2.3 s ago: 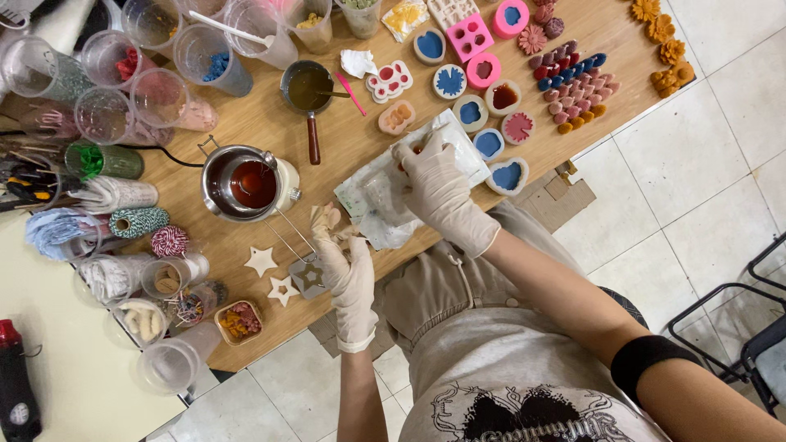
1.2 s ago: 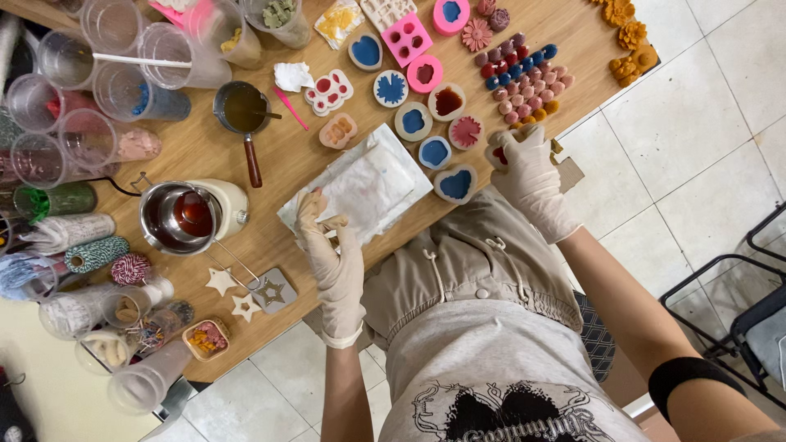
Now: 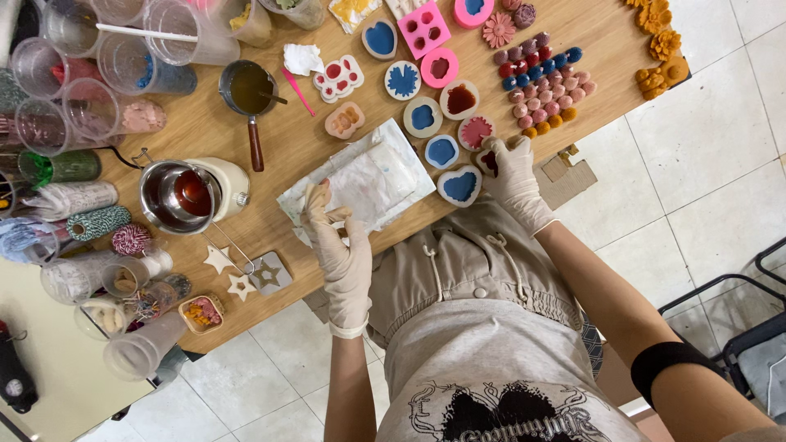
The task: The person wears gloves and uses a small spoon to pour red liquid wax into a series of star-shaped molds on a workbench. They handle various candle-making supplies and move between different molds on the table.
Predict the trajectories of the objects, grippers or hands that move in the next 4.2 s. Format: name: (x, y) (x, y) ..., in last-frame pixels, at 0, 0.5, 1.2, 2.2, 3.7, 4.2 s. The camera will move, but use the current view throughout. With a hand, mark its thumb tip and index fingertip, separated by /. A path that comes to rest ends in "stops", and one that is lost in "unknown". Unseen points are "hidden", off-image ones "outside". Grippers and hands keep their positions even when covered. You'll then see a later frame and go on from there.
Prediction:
flat white mold with yellow wax: (352, 9) (352, 9) (352, 9) (350, 47) (190, 106) (190, 106)
oval mold with blue wax heart: (379, 38) (379, 38) (379, 38) (379, 38) (367, 53) (338, 1)
left hand: (350, 221)/(326, 185) (355, 215)/(329, 181) (368, 61)/(366, 48) (372, 66)/(356, 38) (278, 203)/(269, 176) (294, 205)/(292, 183)
right hand: (481, 174)/(486, 141) (495, 143)/(514, 137) (553, 187)/(587, 138) (556, 169)/(572, 126) (398, 73)/(390, 53) (376, 37)/(364, 11)

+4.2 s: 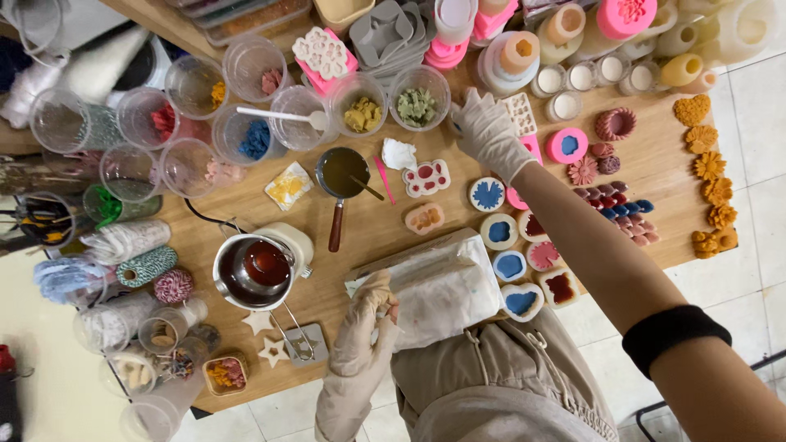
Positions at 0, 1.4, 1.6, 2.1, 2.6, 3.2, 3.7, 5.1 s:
round white mold with blue wax leaf: (488, 194) (471, 141) (473, 141) (466, 147) stops
round beige mold with blue wax: (499, 231) (499, 231) (499, 231) (488, 232) (481, 215) (471, 171) (474, 183) (474, 183)
small round white mold with blue wax: (508, 265) (508, 265) (508, 265) (508, 265) (508, 265) (508, 265) (508, 265) (479, 187)
left hand: (389, 319)/(391, 298) (409, 338)/(406, 313) (413, 336)/(411, 319) (415, 334)/(409, 303) (416, 339)/(411, 306) (417, 339)/(412, 315) (417, 340)/(413, 311) (427, 348)/(424, 322)
right hand: (460, 134)/(454, 110) (461, 153)/(486, 111) (459, 152)/(482, 108) (491, 240)/(481, 203) (483, 227)/(484, 190) (469, 185)/(480, 134) (473, 221)/(466, 190) (472, 201)/(488, 161)

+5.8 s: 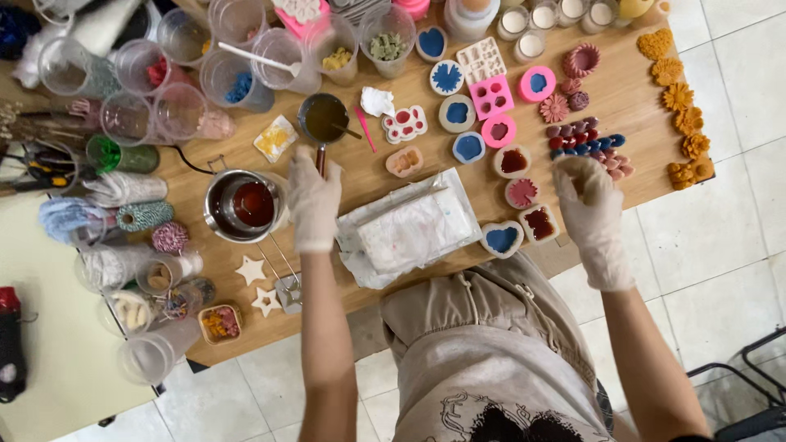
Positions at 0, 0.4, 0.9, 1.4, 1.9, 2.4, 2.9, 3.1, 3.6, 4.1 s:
round beige mold with blue wax: (457, 113) (457, 113) (457, 113) (457, 113) (460, 101) (471, 144) (477, 169) (478, 178) stops
small round white mold with blue wax: (468, 147) (468, 147) (461, 140) (481, 198) (492, 202) stops
small saucepan with wooden handle: (323, 118) (332, 114) (324, 122) (349, 145) (378, 168) (363, 180) (363, 185) (357, 197) (342, 221) (327, 222)
peach mold with orange wax: (404, 161) (404, 161) (404, 161) (404, 161) (404, 161) (404, 161) (404, 161) (404, 161) (395, 159) (404, 231)
left hand: (333, 170)/(314, 157) (343, 158)/(337, 163) (336, 168)/(338, 169) (354, 207)/(357, 207) (380, 233)/(379, 225) (372, 247)/(370, 239) (374, 248)/(372, 240) (371, 256)/(369, 246) (359, 268)/(360, 260) (346, 263)/(353, 262)
right hand: (557, 174)/(562, 164) (537, 214)/(550, 197) (458, 153)/(466, 122) (485, 210)/(486, 186) (471, 126)/(460, 73) (480, 160)/(474, 125) (486, 176)/(479, 151) (455, 150)/(451, 135) (418, 156)/(415, 129) (409, 232)/(442, 198)

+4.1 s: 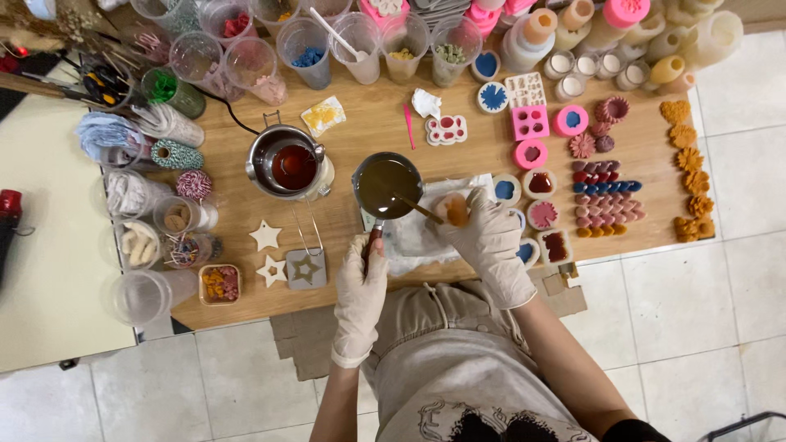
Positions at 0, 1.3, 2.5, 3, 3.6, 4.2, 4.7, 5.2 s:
small saucepan with wooden handle: (387, 185) (360, 113) stops
peach mold with orange wax: (454, 210) (451, 228) stops
steel melting pot with red wax: (285, 161) (285, 161) (297, 162) (417, 204) (437, 199) (430, 193) stops
small metal spoon: hidden hidden (293, 162) (417, 203) (434, 201) (440, 195) stops
left hand: (380, 242)/(384, 244) (366, 149)/(361, 152) (332, 237)/(337, 236) (435, 285)/(432, 287) (443, 283)/(436, 285) (429, 275)/(428, 273) (429, 269)/(426, 269) (425, 266)/(421, 264)
right hand: (437, 228)/(475, 199) (504, 244)/(522, 215) (405, 250)/(428, 187) (452, 234)/(472, 197) (469, 197)/(464, 176) (476, 189)/(467, 185) (492, 183)/(483, 181) (492, 184)/(486, 185)

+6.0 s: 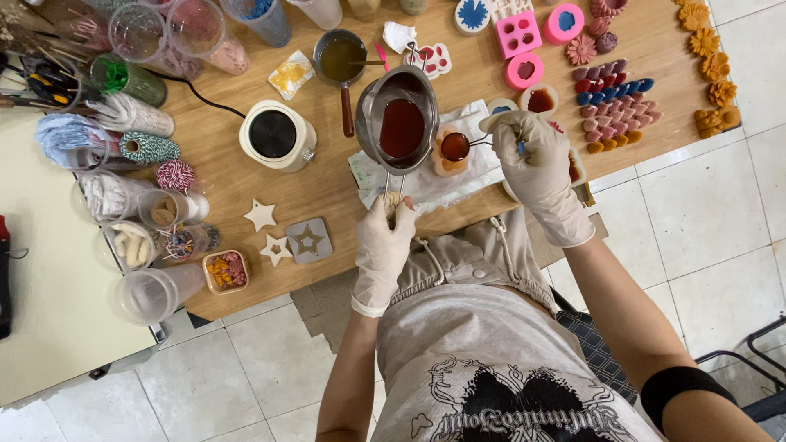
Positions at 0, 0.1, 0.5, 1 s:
right hand: (503, 124)/(496, 128) (501, 128)/(493, 130) (487, 150)/(479, 141) (503, 141)/(498, 141)

